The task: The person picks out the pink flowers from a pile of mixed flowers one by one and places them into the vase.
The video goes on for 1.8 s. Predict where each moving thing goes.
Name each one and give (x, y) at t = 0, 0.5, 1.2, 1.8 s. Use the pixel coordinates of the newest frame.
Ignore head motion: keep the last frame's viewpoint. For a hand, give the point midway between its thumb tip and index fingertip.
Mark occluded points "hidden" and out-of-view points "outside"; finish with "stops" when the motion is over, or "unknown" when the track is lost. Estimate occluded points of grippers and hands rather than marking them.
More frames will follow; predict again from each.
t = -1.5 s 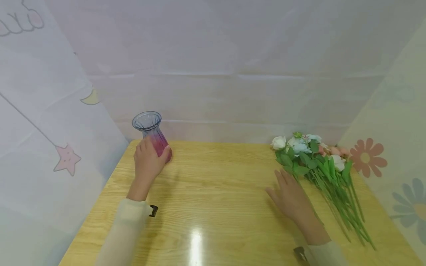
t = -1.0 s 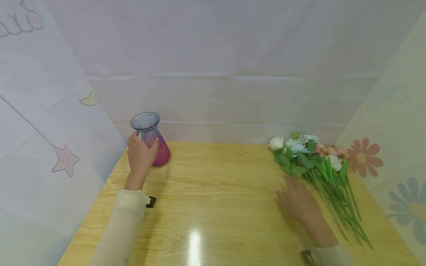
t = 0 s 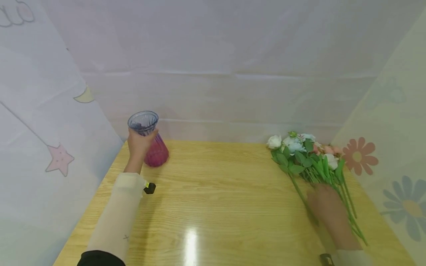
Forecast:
blue and magenta glass vase: (150, 138) (152, 142) (161, 148) (162, 148)
left hand: (149, 126) (153, 130) (163, 135) (164, 136)
right hand: (316, 189) (326, 190) (326, 195) (326, 186)

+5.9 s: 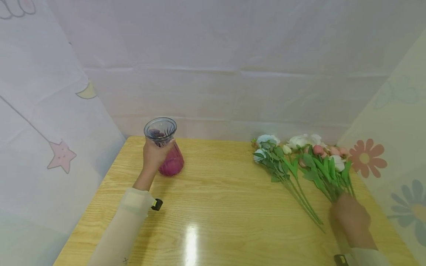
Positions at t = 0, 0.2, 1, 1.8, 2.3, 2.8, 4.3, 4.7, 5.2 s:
blue and magenta glass vase: (166, 147) (166, 147) (166, 146) (166, 147) (166, 147) (167, 149) (180, 161) (183, 165) (186, 169)
pink tulip: (318, 149) (318, 149) (316, 144) (316, 129) (308, 121) (297, 116) (281, 95) (285, 91) (284, 81)
left hand: (168, 135) (168, 135) (168, 135) (168, 135) (168, 135) (169, 137) (186, 151) (190, 154) (193, 160)
right hand: (346, 208) (345, 210) (354, 195) (349, 180) (339, 174) (326, 171) (288, 158) (281, 156) (273, 151)

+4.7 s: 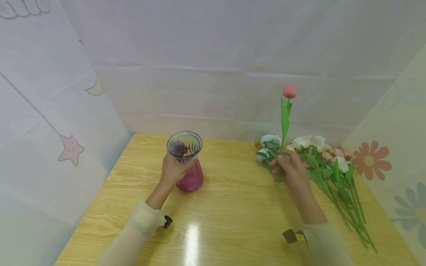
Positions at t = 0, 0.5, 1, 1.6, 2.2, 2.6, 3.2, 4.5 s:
pink tulip: (290, 92) (289, 82) (295, 73) (286, 66) (268, 55) (265, 52) (249, 48) (200, 108)
left hand: (194, 151) (197, 157) stops
right hand: (284, 155) (277, 151) (265, 147) (251, 141) (232, 135) (221, 129) (208, 129) (192, 145)

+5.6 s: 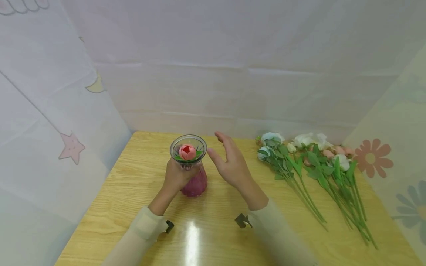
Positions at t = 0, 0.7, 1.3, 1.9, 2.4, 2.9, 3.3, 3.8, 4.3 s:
right hand: (216, 141) (239, 148) (261, 154) (289, 165) (315, 180) (338, 190) (340, 195) (337, 197) (340, 203)

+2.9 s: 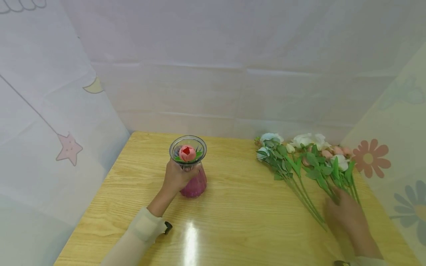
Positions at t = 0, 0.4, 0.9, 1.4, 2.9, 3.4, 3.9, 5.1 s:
pale peach-pink tulip: hidden hidden hidden hidden (318, 140) (335, 129) (337, 125) (323, 107)
right hand: (337, 190) (339, 195) (336, 197) (339, 203) (347, 180) (344, 176) (342, 172) (315, 159)

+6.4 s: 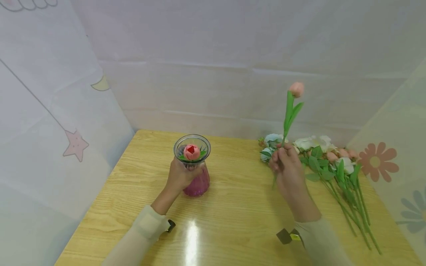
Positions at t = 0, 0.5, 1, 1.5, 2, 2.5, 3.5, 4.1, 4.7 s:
pale peach-pink tulip: (296, 89) (278, 86) (262, 80) (250, 65) (247, 49) (246, 35) (259, 75) (243, 93) (205, 129)
right hand: (285, 147) (268, 143) (256, 141) (242, 133) (232, 122) (223, 110) (213, 127) (203, 141) (207, 139)

